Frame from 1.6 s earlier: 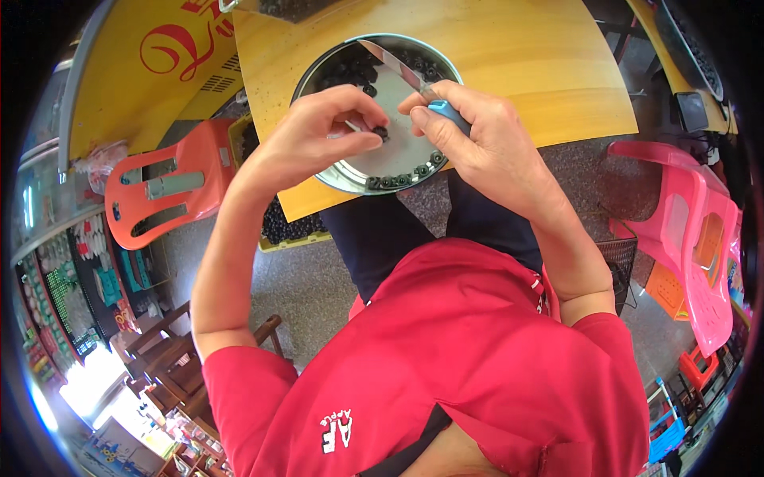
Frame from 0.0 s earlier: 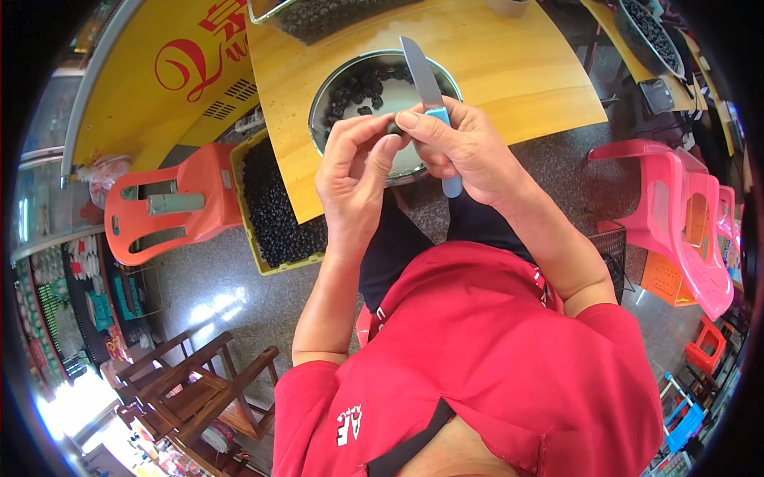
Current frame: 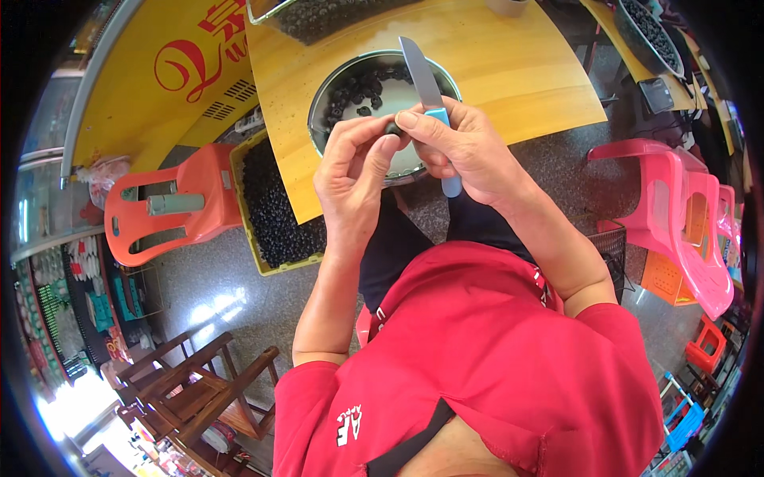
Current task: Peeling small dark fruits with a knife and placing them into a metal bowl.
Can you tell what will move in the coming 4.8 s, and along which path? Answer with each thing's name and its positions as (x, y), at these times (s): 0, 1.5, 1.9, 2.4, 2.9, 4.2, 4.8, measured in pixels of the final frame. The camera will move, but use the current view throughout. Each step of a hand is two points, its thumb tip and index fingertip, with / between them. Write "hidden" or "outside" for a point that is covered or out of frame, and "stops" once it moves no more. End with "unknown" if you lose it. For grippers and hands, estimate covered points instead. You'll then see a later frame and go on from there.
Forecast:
knife with blue handle: (434, 105) (419, 108) (427, 103) (401, 136) (402, 131) (439, 91) (450, 97)
left hand: (396, 142)/(392, 120) (394, 149)/(393, 132) (389, 141)/(390, 122) (376, 137)/(376, 118) (378, 140)/(383, 122) (335, 109)/(347, 108) (387, 179)/(378, 172)
right hand: (411, 117)/(405, 123) (431, 120)/(431, 109) (404, 123)/(405, 125) (417, 139)/(412, 126) (422, 132)/(417, 120) (444, 101)/(443, 95) (455, 105)/(454, 101)

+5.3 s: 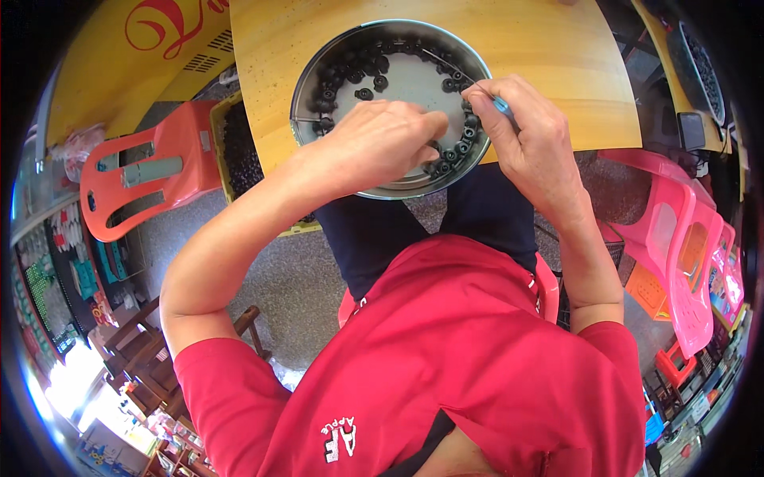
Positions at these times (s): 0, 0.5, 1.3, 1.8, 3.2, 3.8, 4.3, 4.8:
knife with blue handle: (475, 86) (486, 91) (485, 114) (428, 136) (517, 98) (510, 94) (517, 100) (493, 113)
small dark round fruit: (434, 145) (430, 109) (420, 139) (408, 130) hidden hidden hidden hidden
small dark round fruit: hidden hidden hidden hidden hidden hidden (449, 103) (443, 118)
left hand: (431, 152)/(427, 135) (432, 131)/(419, 107) (415, 153)/(412, 125) (405, 150)/(399, 128) (439, 121)/(429, 118) (432, 113)/(425, 99) (445, 125)/(437, 105) (440, 134)/(426, 104)
right hand: (482, 100)/(481, 93) (465, 108)/(464, 100) (447, 134)/(441, 129) (443, 150)/(452, 136) (488, 104)/(471, 105) (486, 101)/(475, 102) (498, 101)/(479, 99) (471, 114)/(447, 141)

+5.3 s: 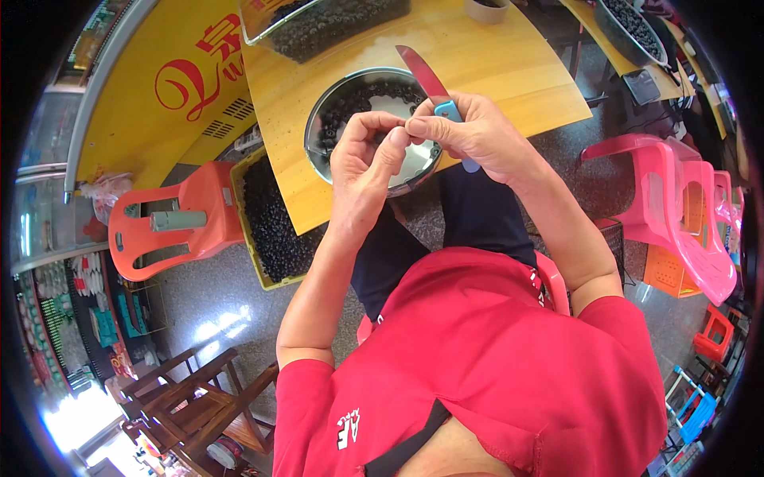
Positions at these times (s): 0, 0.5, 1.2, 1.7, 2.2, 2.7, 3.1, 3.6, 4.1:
knife with blue handle: (443, 103) (437, 95) (439, 96) (412, 123) (411, 121) (430, 108) (423, 111) (403, 132) (418, 122)
small dark round fruit: (406, 129) (408, 127) (400, 124) (395, 123) (395, 123) (391, 129) (391, 133) (387, 129) (381, 139)
left hand: (405, 132)/(399, 123) (413, 135)/(405, 125) (395, 130)/(397, 122) (392, 130)/(387, 125) (391, 129)/(386, 124) (393, 140)/(390, 124) (395, 146)/(392, 129) (387, 140)/(384, 126) (384, 151)/(380, 136)
right hand: (414, 118)/(414, 126) (411, 118)/(418, 119) (412, 109)/(409, 113) (421, 131)/(422, 119) (421, 131)/(420, 119) (405, 125)/(400, 128) (402, 128)/(398, 130) (415, 139)/(411, 125) (410, 134)/(412, 128)

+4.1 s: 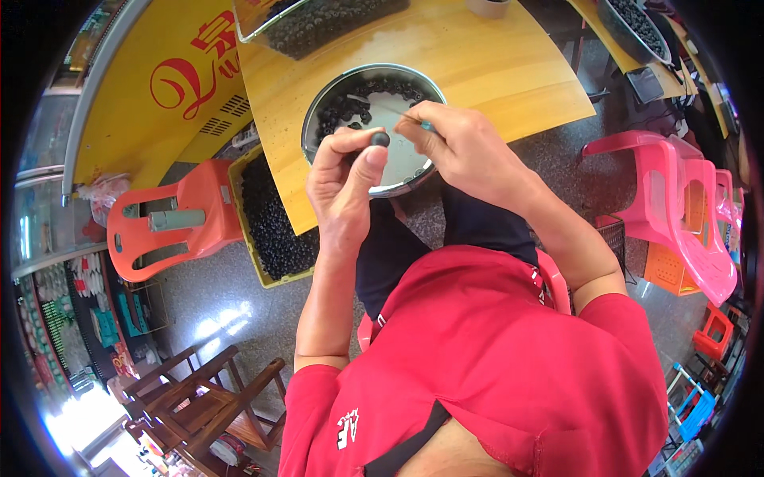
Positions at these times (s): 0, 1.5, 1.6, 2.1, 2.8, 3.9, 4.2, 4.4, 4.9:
knife with blue handle: (418, 120) (464, 98) (464, 98) (447, 107) (440, 110) (392, 132) (397, 131) (405, 103) (407, 110)
small dark round fruit: hidden hidden hidden (405, 128) (400, 133) (373, 134) (360, 147) (354, 133) (374, 136)
left hand: (383, 152)/(379, 137) (439, 147)/(432, 138) (424, 136)/(417, 127) (408, 139)/(395, 123) (402, 143)/(396, 129) (371, 144)/(363, 136) (355, 151)/(351, 141) (354, 145)/(350, 129) (368, 147)/(366, 126)
right hand: (410, 133)/(412, 127) (447, 103)/(441, 115) (447, 101)/(440, 112) (423, 118)/(411, 121) (414, 121)/(409, 126) (405, 140)/(406, 130) (405, 138)/(407, 131) (391, 125)/(398, 123) (384, 125)/(378, 134)

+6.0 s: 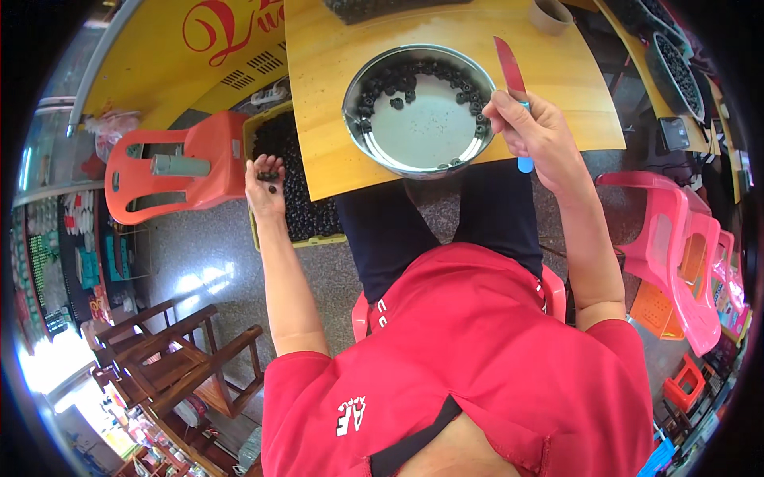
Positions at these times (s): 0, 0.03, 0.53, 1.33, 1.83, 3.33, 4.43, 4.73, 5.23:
knife with blue handle: (518, 98) (521, 98) (523, 101) (511, 103) (490, 105) (462, 111) (453, 126) (450, 128) (480, 109)
small dark round fruit: hidden hidden hidden (453, 105) (445, 108) (445, 133) (437, 115) (429, 125) (447, 132)
left hand: (249, 163)/(261, 157) (253, 162)/(265, 156) (449, 128)/(461, 118) (451, 113)/(447, 97) (447, 122)/(442, 97) (442, 138)/(441, 125) (435, 130)/(438, 114) (428, 133)/(431, 119) (444, 143)/(442, 125)
right hand: (499, 95)/(486, 113) (503, 95)/(490, 112) (507, 95)/(489, 109) (490, 105)/(479, 109) (466, 112)/(457, 116) (468, 122)/(471, 115) (465, 133)/(467, 122) (461, 134)/(461, 122) (460, 119)/(453, 129)

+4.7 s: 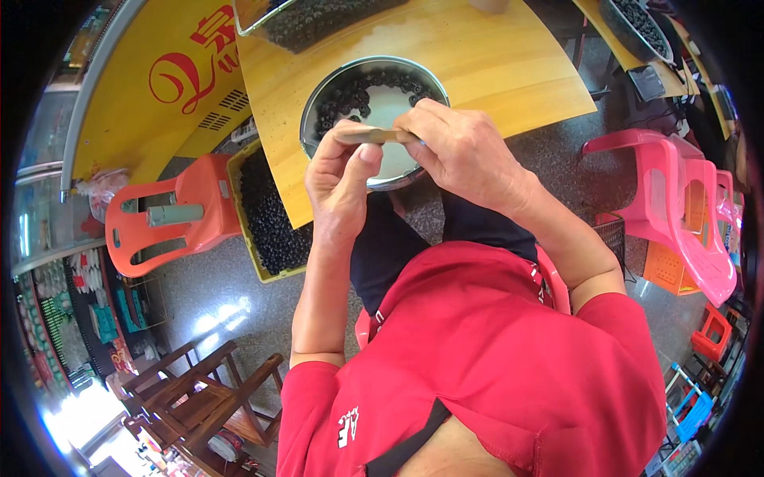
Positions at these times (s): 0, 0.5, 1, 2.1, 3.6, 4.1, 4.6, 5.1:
knife with blue handle: (399, 136) (419, 111) (496, 85) (457, 97) (414, 111) (402, 132) (414, 110) (415, 117)
small dark round fruit: (374, 140) (393, 141) hidden hidden hidden hidden hidden hidden
small dark round fruit: hidden hidden hidden (413, 122) (383, 132) (383, 128) (378, 136) (382, 138)
left hand: (373, 148)/(375, 133) (393, 152)/(388, 135) (363, 103)/(374, 96) (423, 134)/(405, 115) (385, 140)/(382, 130) (383, 141)/(377, 128) (380, 144)/(376, 132) (389, 149)/(383, 133)
right hand: (411, 139)/(408, 127) (398, 127)/(400, 136) (473, 91)/(467, 101) (424, 111)/(420, 110) (403, 126)/(404, 119) (413, 138)/(412, 129) (398, 129)/(400, 123) (394, 133)/(383, 137)

